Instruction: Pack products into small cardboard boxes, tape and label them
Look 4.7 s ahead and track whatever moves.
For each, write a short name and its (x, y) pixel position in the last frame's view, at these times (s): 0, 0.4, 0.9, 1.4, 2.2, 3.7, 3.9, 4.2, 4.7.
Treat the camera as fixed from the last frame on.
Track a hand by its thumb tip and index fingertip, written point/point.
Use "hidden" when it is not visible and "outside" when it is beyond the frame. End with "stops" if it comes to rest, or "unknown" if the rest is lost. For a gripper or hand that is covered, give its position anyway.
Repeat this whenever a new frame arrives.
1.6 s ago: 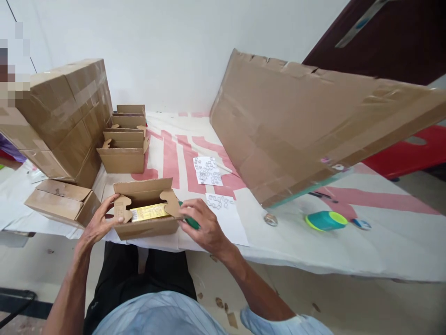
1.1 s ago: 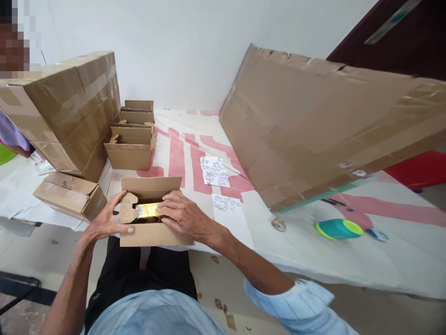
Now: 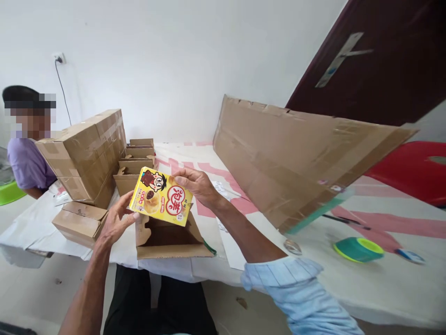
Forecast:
small cardboard box: (169, 237) (169, 237) (169, 237) (169, 237) (169, 237) (166, 228) (166, 221) (146, 198) (137, 198)
yellow snack box: (162, 196) (152, 180) (146, 171) (146, 182) (151, 146) (142, 189) (142, 188) hidden hidden
green utility knife: (209, 248) (209, 248) (209, 248) (209, 248) (209, 248) (209, 248) (209, 248) (209, 248) (194, 232)
left hand: (138, 213)/(135, 191) (131, 179)/(125, 165) (144, 185)/(140, 182) (146, 192)/(143, 192) (145, 165)/(143, 150) (139, 201)/(134, 200) unknown
right hand: (174, 180)/(173, 182) (170, 158)/(167, 154) (152, 173)/(152, 170) (149, 181)/(152, 179) (166, 153)/(164, 138) (183, 214)/(182, 217) (181, 206)/(187, 214) (162, 185)/(163, 192) (191, 237)/(188, 228)

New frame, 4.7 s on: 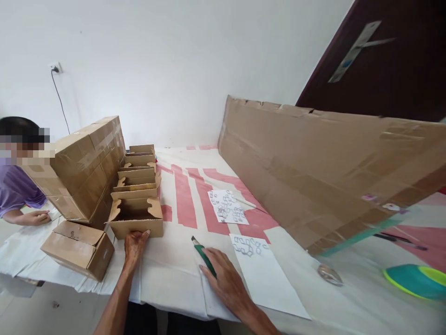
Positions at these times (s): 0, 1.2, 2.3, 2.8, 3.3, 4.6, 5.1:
small cardboard box: (137, 216) (138, 185) stops
small taped cardboard box: (78, 248) (78, 248) (78, 248) (168, 259) (190, 267) (163, 255) (163, 256)
green utility knife: (205, 258) (208, 264) (210, 269) (217, 275) hidden hidden hidden
left hand: (148, 231)/(145, 242) (158, 193)/(157, 190) (111, 282)/(107, 253) (136, 290)/(133, 242) (159, 313)/(146, 249) (173, 299)/(151, 246) (172, 299)/(151, 248)
right hand: (202, 263)/(197, 250) (211, 276)/(206, 262) (216, 282)/(213, 268) (218, 282)/(213, 267) (223, 290)/(219, 272) (157, 264)/(158, 271) (154, 267)/(151, 266)

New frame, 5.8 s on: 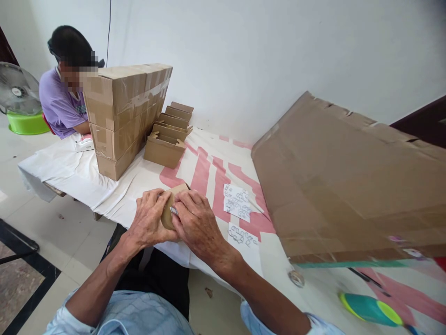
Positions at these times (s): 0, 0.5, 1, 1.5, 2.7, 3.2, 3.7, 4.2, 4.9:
small taped cardboard box: (176, 206) (175, 206) (173, 213) (146, 202) (141, 205) stops
left hand: (178, 232)/(174, 196) (177, 232)/(173, 196) (162, 232)/(159, 191) (118, 209)/(118, 180) (115, 209)/(119, 180) (115, 209)/(119, 180) (112, 210)/(118, 181) stops
right hand: (176, 210)/(169, 208) (176, 211)/(170, 207) (195, 209)/(189, 208) (201, 224)/(199, 216) (171, 210)/(172, 214) (175, 210)/(170, 207) (174, 210)/(169, 211) (167, 211)/(169, 213) (168, 209)/(168, 209)

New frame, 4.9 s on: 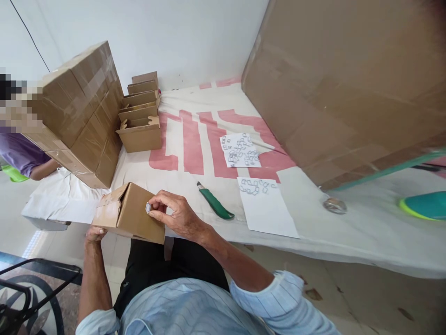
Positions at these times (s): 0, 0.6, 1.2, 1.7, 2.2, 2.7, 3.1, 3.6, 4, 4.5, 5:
small taped cardboard box: (130, 212) (131, 213) (133, 214) (156, 205) (156, 207) (156, 210) (154, 212) (155, 211) (148, 205) (155, 196) (154, 191)
green utility knife: (215, 203) (215, 203) (215, 203) (215, 203) (209, 203) (190, 191) (150, 207) (132, 203) (190, 167) (206, 184) (183, 204)
left hand: (104, 230)/(106, 196) (104, 231)/(104, 198) (106, 232)/(105, 198) (147, 226)/(122, 196) (144, 228)/(129, 209) (147, 233)/(133, 206) (147, 233)/(133, 204) (145, 229)/(132, 200) (138, 225)/(127, 200) (137, 209)/(130, 186) (137, 203)/(126, 196)
right hand: (150, 211)/(150, 210) (154, 211)/(149, 207) (158, 213)/(156, 210) (199, 201)/(198, 197) (213, 210)/(212, 202) (200, 191)/(200, 189) (168, 201)/(164, 203) (143, 196)/(154, 197) (195, 168)/(203, 172) (214, 176)/(213, 192) (194, 203)/(187, 203)

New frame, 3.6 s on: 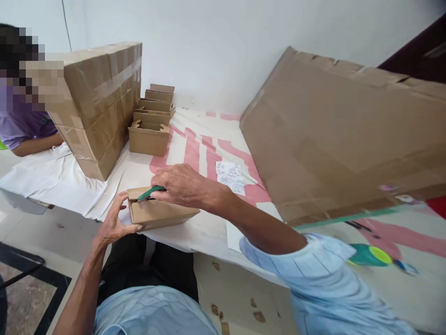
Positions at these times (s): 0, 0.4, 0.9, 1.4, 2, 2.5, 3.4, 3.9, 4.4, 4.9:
small taped cardboard box: (162, 208) (155, 202) (159, 195) (160, 188) stops
green utility knife: (151, 194) (213, 173) (248, 189) (238, 202) (216, 208) (217, 211) (217, 208) (220, 217) (217, 211) (216, 210)
left hand: (141, 225)/(134, 195) (134, 220)/(127, 193) (137, 204)/(133, 180) (143, 198)/(135, 188) (179, 198)/(177, 198) (175, 196)/(178, 203) (181, 192)/(183, 198) (159, 168)/(157, 175) (183, 190)/(179, 192) (185, 190)/(179, 195)
right hand: (152, 192)/(161, 195) (210, 177)/(213, 184) (229, 188)/(219, 203) (209, 207)/(195, 207) (190, 217)/(184, 214) (191, 216)/(185, 216) (193, 216)/(188, 215) (202, 219)/(193, 221) (197, 218)/(187, 217) (191, 218)/(191, 212)

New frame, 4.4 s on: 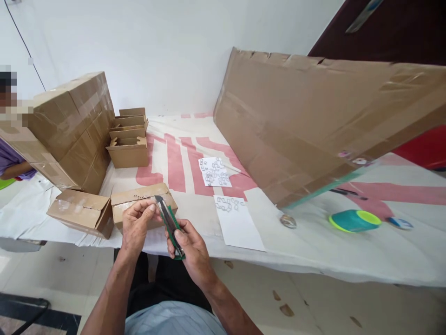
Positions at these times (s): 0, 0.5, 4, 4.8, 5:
green utility knife: (170, 226) (175, 224) hidden (197, 225) (196, 218)
left hand: (156, 205)/(157, 206) (158, 204)/(157, 209) (308, 196)/(307, 200) (127, 203)/(120, 191) (126, 204)/(121, 192)

